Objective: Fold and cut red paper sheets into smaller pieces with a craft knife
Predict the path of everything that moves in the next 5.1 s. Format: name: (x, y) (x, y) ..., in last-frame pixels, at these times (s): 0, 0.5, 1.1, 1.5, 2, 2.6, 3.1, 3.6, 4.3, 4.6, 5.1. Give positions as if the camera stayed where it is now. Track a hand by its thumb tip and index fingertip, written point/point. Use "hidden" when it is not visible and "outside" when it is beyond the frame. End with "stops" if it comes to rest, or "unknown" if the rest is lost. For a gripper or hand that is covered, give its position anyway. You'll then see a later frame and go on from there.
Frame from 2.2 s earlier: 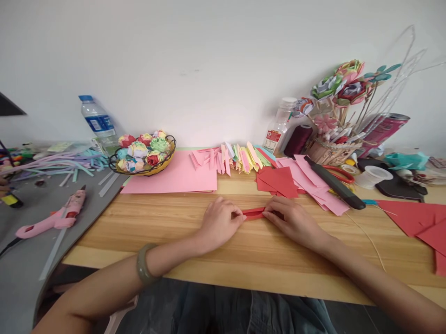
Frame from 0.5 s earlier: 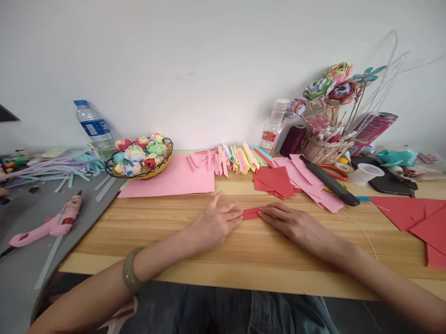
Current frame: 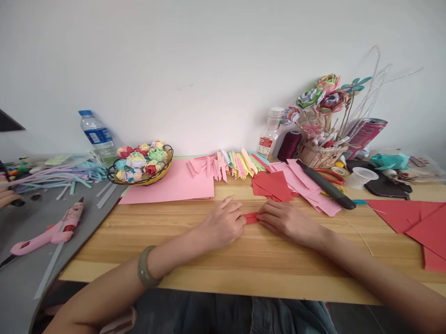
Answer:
red paper piece: (251, 218) (251, 215) (248, 217) (254, 218) (255, 215) (257, 224) (254, 209) (252, 200) (252, 201) (270, 172) (254, 161)
left hand: (246, 223)/(241, 223) (242, 214)/(237, 217) (236, 215)/(235, 216) (249, 218)/(247, 212) (251, 217)/(249, 218) (250, 227)/(250, 226) (245, 210)/(249, 215) (241, 200)/(244, 202) (243, 199)/(244, 201) (235, 194)/(234, 197) (241, 202)/(238, 203)
right hand: (263, 221)/(259, 222) (259, 209)/(263, 213) (261, 211)/(262, 212) (260, 216)/(265, 218) (263, 218)/(263, 228) (254, 222)/(260, 228) (260, 212)/(251, 213) (263, 202)/(259, 212) (264, 198)/(257, 199) (276, 173)/(272, 176) (268, 167)/(260, 165)

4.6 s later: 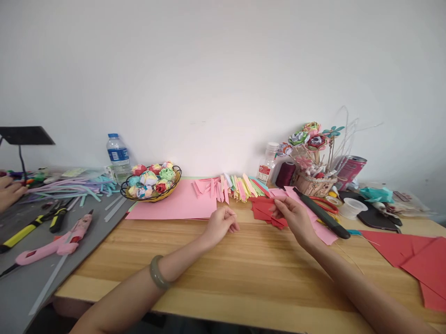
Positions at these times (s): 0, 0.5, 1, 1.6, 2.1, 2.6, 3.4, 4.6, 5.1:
red paper piece: (268, 197) (254, 186) stops
red paper piece: (268, 210) (268, 210) (273, 209) (263, 244) (264, 245) (268, 246) (266, 244) (262, 226) (262, 226)
left hand: (236, 216)/(235, 218) (241, 224)/(239, 225) (244, 228)/(241, 230) (259, 264)/(257, 243) (255, 258)/(252, 256) (251, 250)/(252, 257) (248, 240)/(247, 245) (251, 231)/(249, 232) (249, 228)/(246, 225)
right hand: (274, 198)/(270, 201) (266, 193)/(259, 190) (274, 217)/(276, 215) (271, 253)/(265, 245) (274, 256)/(268, 255) (278, 251)/(280, 258) (277, 245)/(277, 248) (269, 231)/(270, 232) (269, 228)/(266, 227)

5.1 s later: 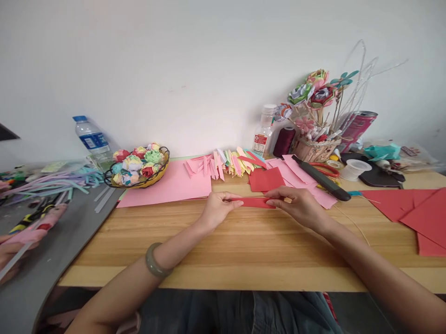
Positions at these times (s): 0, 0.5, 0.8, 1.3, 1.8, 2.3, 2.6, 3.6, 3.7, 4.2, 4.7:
red paper piece: (254, 202) (254, 205) (255, 205) (254, 210) (253, 212) (254, 212) (255, 211) (254, 216) (254, 217) (260, 218) (258, 220)
left hand: (245, 203)/(243, 200) (247, 206)/(244, 201) (243, 204)/(243, 202) (242, 210)/(240, 215) (238, 221)/(235, 223) (249, 216)/(245, 213) (244, 217)/(253, 215) (217, 218)/(237, 219) (219, 215)/(238, 216) (257, 228)/(265, 226) (247, 222)/(258, 217)
right hand: (267, 200)/(264, 200) (269, 202)/(266, 203) (271, 204)/(267, 205) (273, 208)/(267, 212) (272, 217)/(264, 215) (268, 217)/(253, 211) (268, 216)/(257, 209) (272, 221)/(266, 211) (271, 220)/(264, 214) (265, 227)/(260, 225) (267, 231)/(260, 233)

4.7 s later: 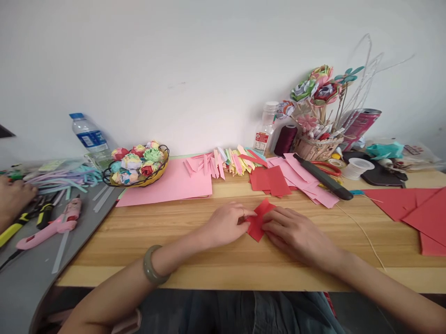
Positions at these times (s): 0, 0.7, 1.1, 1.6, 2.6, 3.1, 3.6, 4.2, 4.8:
red paper piece: (260, 220) (257, 217) (257, 217) (256, 217) (256, 219) (257, 223) (257, 232) stops
left hand: (249, 222)/(259, 216) (249, 225)/(258, 220) (246, 233)/(246, 236) (241, 244)/(251, 236) (239, 243)/(250, 234) (237, 237)/(243, 229) (244, 217)/(242, 219) (240, 218)/(243, 217) (239, 219)/(242, 218)
right hand: (268, 230)/(262, 233) (258, 229)/(256, 236) (260, 227)/(261, 234) (259, 226)/(260, 233) (259, 225)/(260, 229) (267, 236)/(254, 234) (255, 221)/(252, 223) (253, 213)/(250, 214) (253, 218)/(251, 219)

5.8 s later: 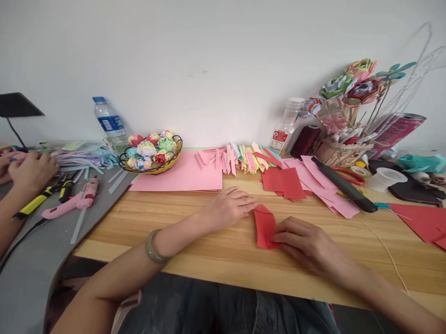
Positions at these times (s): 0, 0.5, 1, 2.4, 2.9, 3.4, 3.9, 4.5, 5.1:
red paper piece: (265, 227) (262, 211) (263, 211) (255, 237) (265, 227) (265, 229) (264, 230) (265, 229) (267, 222)
left hand: (251, 213)/(257, 210) (255, 226)/(252, 228) (255, 224)/(249, 228) (251, 219)/(252, 215) (251, 219)/(258, 216) (248, 214)/(256, 214) (248, 215)/(260, 215) (247, 213)/(259, 216) (251, 220)/(249, 220)
right hand: (282, 240)/(272, 243) (267, 221)/(263, 227) (267, 218)/(268, 225) (262, 248)/(245, 235) (267, 208)/(267, 212) (265, 211)/(262, 213) (265, 216)/(263, 219) (268, 218)/(260, 217) (287, 229)/(279, 225)

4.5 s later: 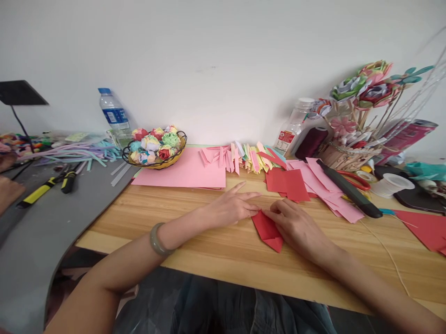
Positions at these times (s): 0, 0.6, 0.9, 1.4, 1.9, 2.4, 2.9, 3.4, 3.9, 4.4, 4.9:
red paper piece: (268, 229) (270, 222) (269, 222) (268, 205) (270, 202) (268, 204) (267, 204) (268, 203) (267, 203) (267, 202) (266, 206)
left hand: (250, 212)/(262, 216) (254, 219)/(252, 219) (259, 224)/(250, 220) (259, 214)/(251, 212) (259, 206)/(259, 210) (253, 207)/(255, 210) (251, 205)/(251, 207) (255, 204)/(255, 208) (255, 204)/(254, 207) (256, 203)/(265, 206) (255, 208)/(267, 206)
right hand: (272, 218)/(263, 217) (291, 230)/(282, 226) (290, 235)/(280, 229) (285, 210)/(280, 212) (285, 208)/(283, 215) (282, 206)/(283, 213) (281, 203)/(284, 212) (280, 204)/(282, 212) (281, 203)/(282, 209) (286, 209)/(277, 210) (286, 224)/(269, 210)

